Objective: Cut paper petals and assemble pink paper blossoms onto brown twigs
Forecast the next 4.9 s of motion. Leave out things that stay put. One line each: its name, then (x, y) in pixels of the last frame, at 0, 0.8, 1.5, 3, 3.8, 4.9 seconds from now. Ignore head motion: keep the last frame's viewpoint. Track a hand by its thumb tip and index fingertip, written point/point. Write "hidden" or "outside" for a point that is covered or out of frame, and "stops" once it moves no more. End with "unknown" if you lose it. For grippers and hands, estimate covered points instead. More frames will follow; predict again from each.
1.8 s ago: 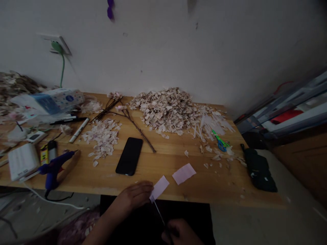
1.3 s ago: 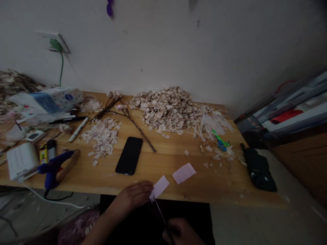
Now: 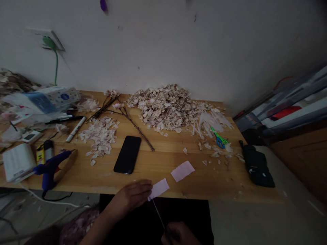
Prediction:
right hand: (163, 243)/(168, 244) (161, 239)/(167, 243) (162, 241)/(166, 242) (165, 239)/(168, 243) (165, 235)/(170, 243) (166, 236)/(168, 242)

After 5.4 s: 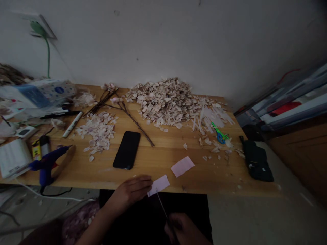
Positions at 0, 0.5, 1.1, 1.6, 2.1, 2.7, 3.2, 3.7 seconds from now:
dark-handled scissors: (167, 218) (168, 220) (167, 219) (165, 222) (165, 223) stops
right hand: (168, 231)/(171, 237) (170, 236)/(174, 241) (168, 232)/(173, 241) (162, 235)/(171, 243) unknown

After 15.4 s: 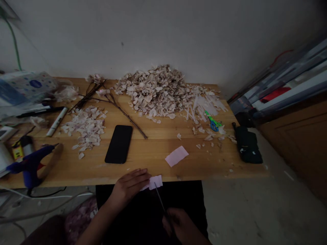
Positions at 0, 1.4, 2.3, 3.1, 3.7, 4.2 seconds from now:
fringed pink paper strip: (152, 183) (153, 183) (153, 183) (153, 183) (153, 183) (154, 176)
dark-handled scissors: (165, 212) (166, 212) (167, 213) (167, 213) (169, 213) (184, 200)
left hand: (143, 187)/(150, 182) (143, 187)/(151, 182) (143, 187)/(152, 182) (144, 187)/(151, 183) (143, 187)/(151, 182) (147, 189)/(152, 175)
right hand: (163, 219)/(168, 229) (166, 220)/(171, 230) (166, 220)/(172, 230) (166, 221)/(171, 230) (167, 222)/(174, 230) (182, 201)/(179, 214)

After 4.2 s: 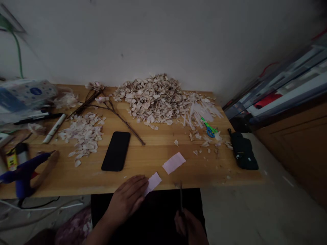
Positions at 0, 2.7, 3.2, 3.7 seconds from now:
fringed pink paper strip: (151, 184) (150, 177) (152, 181) (153, 182)
dark-handled scissors: (182, 210) hidden hidden (167, 217)
left hand: (144, 198)/(149, 183) (144, 190)/(147, 199) (152, 190)/(149, 200) (152, 192)/(154, 194)

